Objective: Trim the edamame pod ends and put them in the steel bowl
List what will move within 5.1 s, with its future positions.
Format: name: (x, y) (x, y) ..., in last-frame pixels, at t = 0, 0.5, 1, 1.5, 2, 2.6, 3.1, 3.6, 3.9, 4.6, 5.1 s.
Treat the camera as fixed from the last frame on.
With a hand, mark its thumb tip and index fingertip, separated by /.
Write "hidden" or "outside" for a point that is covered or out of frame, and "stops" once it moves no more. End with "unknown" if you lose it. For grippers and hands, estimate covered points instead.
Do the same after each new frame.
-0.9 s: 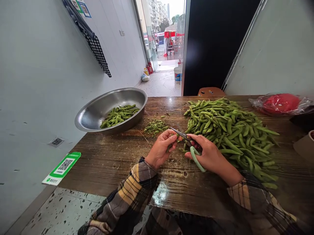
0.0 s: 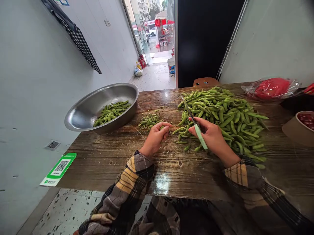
scissors with mint green handles: (195, 125) (191, 127) (192, 124) (187, 133) (184, 133) (182, 136) (185, 134) (183, 134) (184, 134) (195, 123) (192, 127)
green edamame pod: hidden (170, 125) (172, 131) (175, 140) (163, 130) (164, 132) (161, 129) (159, 124) (166, 127) (165, 134) hidden
left hand: (172, 127)/(171, 127) (170, 130)/(169, 132) (179, 141)/(180, 144) (186, 146)/(185, 147) (172, 130)/(171, 130) (175, 131)/(175, 132) (168, 127)/(166, 129) (164, 125)/(162, 124) (169, 128)/(167, 128) (174, 132)/(172, 133) (179, 135)/(178, 137)
right hand: (188, 129)/(189, 119) (187, 131)/(187, 120) (185, 133)/(186, 120) (183, 141)/(180, 127) (183, 144)/(181, 128) (181, 146)/(179, 130) (183, 142)/(180, 130) (181, 145)/(180, 129) (180, 142)/(181, 128) (190, 129)/(189, 118) (187, 132)/(187, 121)

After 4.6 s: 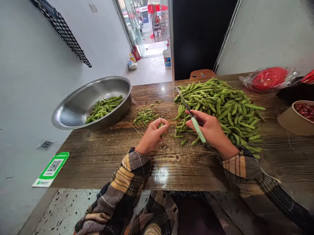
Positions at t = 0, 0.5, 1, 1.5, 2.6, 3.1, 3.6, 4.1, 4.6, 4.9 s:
scissors with mint green handles: (192, 117) (189, 121) (182, 130) (181, 131) (182, 130) (181, 130) (181, 130) (190, 119) (188, 121) (184, 129)
green edamame pod: hidden (168, 129) (160, 125) (161, 127) (160, 116) (164, 120) (157, 119) hidden hidden hidden
green edamame pod: hidden hidden hidden hidden hidden hidden hidden hidden (172, 127) (158, 122)
left hand: (171, 126)/(169, 128) (175, 130)/(174, 131) (166, 123)/(165, 123) (169, 125)/(170, 125) (158, 120)/(156, 119) (165, 122)/(163, 122) (158, 118)/(156, 118) (180, 134)/(177, 136) (174, 129)/(172, 130) (166, 123)/(161, 125)
right hand: (186, 123)/(186, 112) (184, 126)/(183, 115) (179, 140)/(176, 124) (179, 141)/(175, 125) (179, 139)/(177, 125) (178, 138)/(177, 125) (178, 137)/(175, 127) (185, 124)/(183, 117) (183, 128)/(183, 117) (181, 138)/(178, 124)

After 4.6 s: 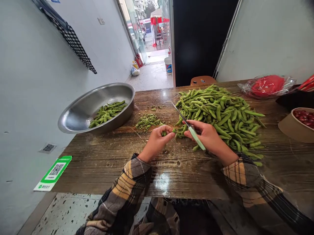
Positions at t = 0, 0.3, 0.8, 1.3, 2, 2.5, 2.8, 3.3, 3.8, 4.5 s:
scissors with mint green handles: (189, 127) (185, 135) (184, 137) (183, 137) (183, 135) (181, 135) (182, 136) (191, 125) (193, 120) (190, 124)
green edamame pod: (173, 132) (160, 127) (160, 131) (161, 132) (161, 129) (160, 130) (159, 131) (160, 132) hidden hidden
left hand: (176, 134)/(173, 135) (168, 128)/(163, 130) (172, 131)/(170, 131) (172, 132)/(172, 132) (164, 126)/(161, 126) (168, 128)/(166, 128) (168, 128)/(165, 129) (163, 124)/(163, 129) (187, 128)/(183, 130) (171, 126)/(171, 125)
right hand: (184, 133)/(184, 123) (182, 144)/(180, 129) (182, 144)/(179, 132) (180, 146)/(178, 133) (181, 144)/(178, 129) (179, 146)/(177, 130) (180, 143)/(178, 131) (185, 131)/(185, 120) (189, 126)/(188, 115) (186, 129)/(185, 119)

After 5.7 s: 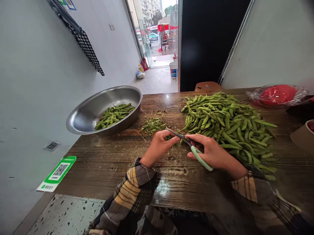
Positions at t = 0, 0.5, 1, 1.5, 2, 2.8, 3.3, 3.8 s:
scissors with mint green handles: (190, 144) (192, 141) (189, 142) (189, 143) (188, 141) (197, 130) (222, 117) (226, 115)
green edamame pod: (170, 138) (171, 134) (169, 129) (170, 133) (168, 141) hidden hidden hidden
left hand: (182, 138)/(180, 140) (173, 131)/(171, 133) (171, 130)/(169, 130) (175, 132)/(172, 133) (175, 132)/(169, 133) (154, 117)/(151, 116) (162, 119)/(160, 116) (191, 129)/(191, 128)
right hand: (189, 154)/(185, 138) (190, 148)/(187, 135) (187, 151)/(185, 136) (185, 151)/(184, 136) (186, 149)/(183, 136) (194, 135)/(194, 125) (218, 120)/(209, 112) (221, 120)/(215, 109)

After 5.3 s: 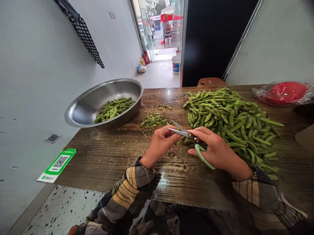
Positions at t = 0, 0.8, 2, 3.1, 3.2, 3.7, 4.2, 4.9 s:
scissors with mint green handles: (193, 140) (196, 137) (195, 138) (203, 130) (205, 129) (196, 137) (196, 138) (196, 141)
green edamame pod: (175, 139) (175, 130) (176, 129) hidden hidden hidden hidden hidden
green edamame pod: hidden hidden hidden (191, 139) (189, 137) (179, 132) (175, 134) (176, 134)
left hand: (182, 135)/(181, 133) (179, 133)/(180, 132) (177, 132)/(177, 129) (188, 143)/(189, 142) (187, 139)/(186, 140) (181, 130)/(179, 133) (179, 131)/(180, 135) (185, 135)/(184, 135)
right hand: (190, 151)/(185, 133) (190, 145)/(188, 131) (187, 148)/(188, 131) (195, 134)/(195, 123) (197, 133)/(196, 122) (191, 147)/(189, 130) (191, 148)/(188, 133) (192, 149)/(189, 140)

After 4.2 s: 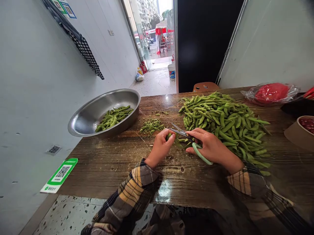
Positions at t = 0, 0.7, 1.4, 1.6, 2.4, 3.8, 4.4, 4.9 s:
green edamame pod: (172, 137) (172, 138) (166, 134) (169, 136) (166, 133) hidden hidden hidden
left hand: (175, 135)/(177, 138) (180, 138)/(180, 138) (174, 133)/(172, 134) (178, 135)/(175, 136) (174, 134)/(171, 134) (167, 129)/(165, 130) (175, 133)/(173, 135) (177, 136)/(176, 137)
right hand: (187, 150)/(184, 136) (188, 151)/(185, 142) (186, 150)/(183, 135) (185, 151)/(183, 137) (185, 151)/(183, 142) (187, 148)/(184, 136) (185, 150)/(183, 137) (185, 152)/(183, 140)

